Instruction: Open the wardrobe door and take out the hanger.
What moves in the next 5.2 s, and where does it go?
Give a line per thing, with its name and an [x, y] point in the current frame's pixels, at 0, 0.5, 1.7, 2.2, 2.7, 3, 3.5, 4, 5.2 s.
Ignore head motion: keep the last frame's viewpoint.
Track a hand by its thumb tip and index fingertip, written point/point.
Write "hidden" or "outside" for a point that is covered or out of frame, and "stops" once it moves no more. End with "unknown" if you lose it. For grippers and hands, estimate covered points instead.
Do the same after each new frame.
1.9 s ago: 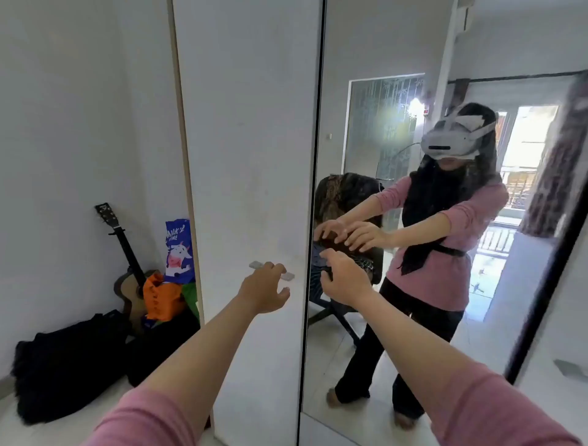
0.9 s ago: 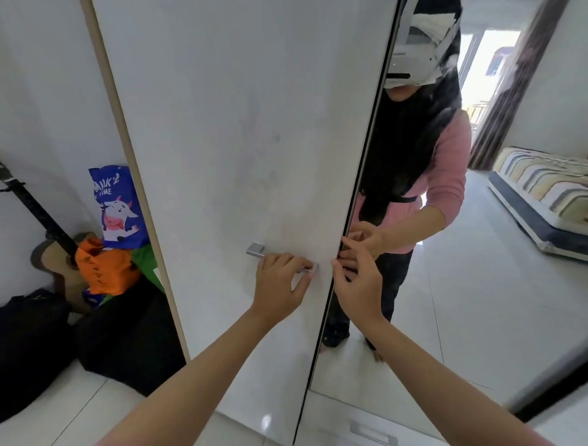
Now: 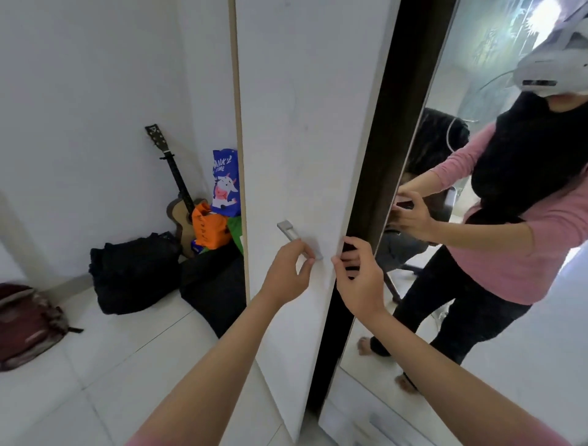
white wardrobe door: [299, 184] [246, 197] [176, 94] [183, 94] [161, 83] outside stops
blue plastic hanger: hidden [309, 4] [309, 4] [309, 4] [309, 4] [309, 4] [309, 4] [309, 4] outside
left hand: [311, 259]/[314, 259] [237, 280]/[241, 274] [18, 142]/[24, 109] [18, 135]/[23, 106] [71, 123]/[38, 92] [150, 94]/[128, 60] [247, 55]/[243, 24] [281, 24]/outside [267, 7]/outside
right hand: [334, 259]/[342, 240] [249, 284]/[249, 258] [56, 134]/[29, 71] [60, 131]/[45, 82] [105, 109]/[86, 73] [173, 87]/[164, 58] [263, 43]/[264, 19] [305, 20]/outside [303, 20]/outside

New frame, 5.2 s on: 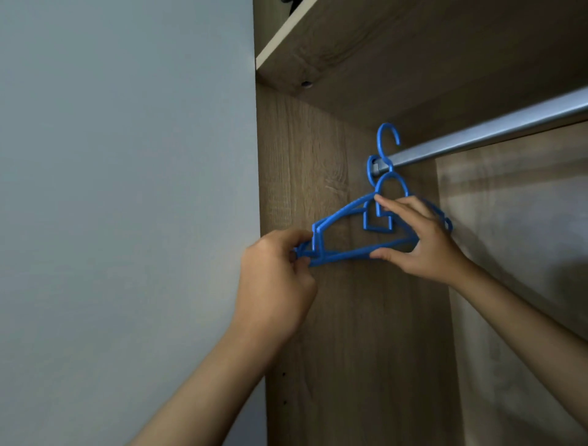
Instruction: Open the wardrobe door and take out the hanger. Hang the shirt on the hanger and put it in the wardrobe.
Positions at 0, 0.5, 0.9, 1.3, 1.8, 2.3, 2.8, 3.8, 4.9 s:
blue plastic hanger: [384, 219] [308, 272] outside hidden hidden hidden hidden hidden hidden
left hand: [300, 256]/[314, 226] [153, 361]/[158, 276] unknown
right hand: [369, 253]/[376, 197] [274, 338]/[291, 239] unknown

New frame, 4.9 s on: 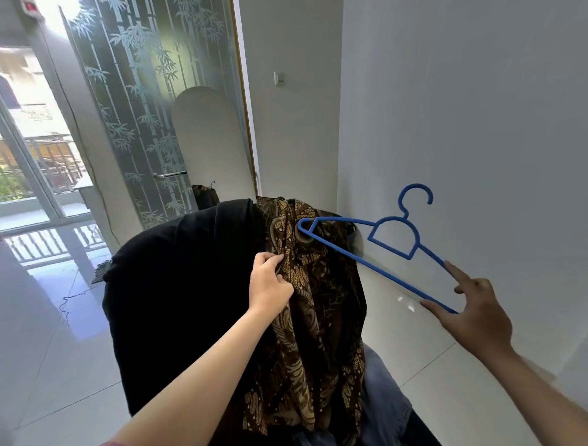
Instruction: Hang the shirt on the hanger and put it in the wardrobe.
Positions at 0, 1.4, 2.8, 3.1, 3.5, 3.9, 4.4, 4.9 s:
blue plastic hanger: [390, 248] [391, 249] [381, 252] [378, 246] [381, 236] [376, 223] [405, 203] hidden
brown batik shirt: [308, 317] [309, 311] [307, 296] [305, 296] [307, 304] [310, 305] [326, 311] outside
left hand: [278, 276]/[279, 252] [275, 248]/[284, 235] [298, 202]/[296, 196] [287, 202]/[272, 210] [271, 215]/[271, 210] [277, 197]/[290, 187] [357, 168]/[378, 144] unknown
right hand: [421, 309]/[444, 265] [415, 309]/[441, 271] [413, 310]/[426, 265] [409, 304]/[425, 256] [414, 298]/[428, 255] [415, 290]/[434, 241] [449, 301]/[498, 228] unknown

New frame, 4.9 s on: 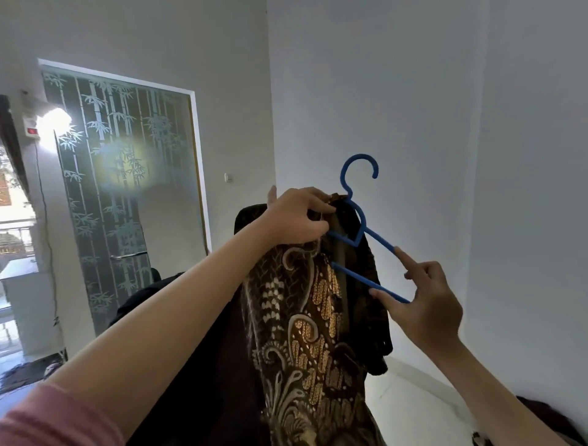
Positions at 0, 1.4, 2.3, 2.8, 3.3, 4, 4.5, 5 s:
blue plastic hanger: [345, 239] [496, 312] outside hidden hidden hidden hidden hidden
brown batik shirt: [312, 326] outside outside hidden hidden hidden hidden hidden
left hand: [323, 223]/[339, 215] [450, 293]/[544, 268] outside unknown
right hand: [371, 296]/[395, 251] outside unknown

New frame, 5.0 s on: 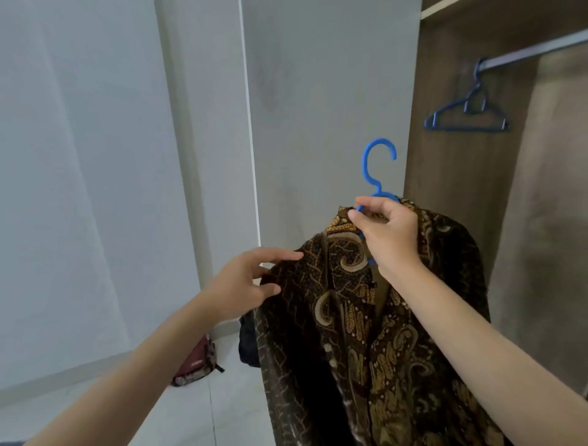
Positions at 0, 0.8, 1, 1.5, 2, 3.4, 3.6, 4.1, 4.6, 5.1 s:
blue plastic hanger: [377, 225] [472, 202] [480, 185] [475, 141] [510, 88] [495, 87] stops
blue plastic hanger: [473, 110] [473, 110] [473, 110] [473, 110] [473, 110] [471, 110] [472, 109] [475, 94] [482, 94] [478, 88]
brown batik shirt: [372, 331] [439, 278] [450, 266] [456, 208] [490, 156] [504, 161] stops
left hand: [281, 285]/[303, 255] [387, 236]/[392, 225] [400, 225]/[404, 218] [425, 183]/[428, 176] [472, 123]/[469, 121] [444, 127]/[432, 116] [440, 123]/[435, 111] [441, 102]/[432, 94] [440, 86]/[443, 81] [429, 98]/[437, 86]
right hand: [350, 209]/[356, 197] [442, 196]/[448, 186] [451, 183]/[461, 171] [472, 145]/[483, 135] [535, 79]/[550, 65] [475, 93]/[470, 90] [467, 97]/[464, 93] [467, 89]/[468, 83] [476, 89]/[474, 83] [469, 81]/[470, 72]

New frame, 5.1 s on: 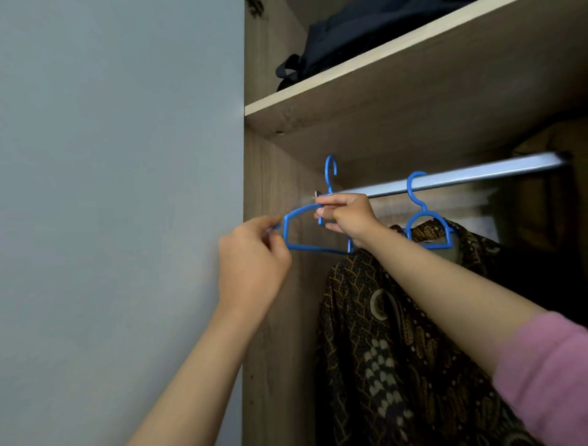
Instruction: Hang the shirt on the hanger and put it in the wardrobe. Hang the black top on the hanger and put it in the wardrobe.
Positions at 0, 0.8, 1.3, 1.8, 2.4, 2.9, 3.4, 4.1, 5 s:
blue plastic hanger: [323, 223] outside hidden hidden hidden hidden hidden hidden hidden
right hand: [316, 213]/[314, 203] outside unknown

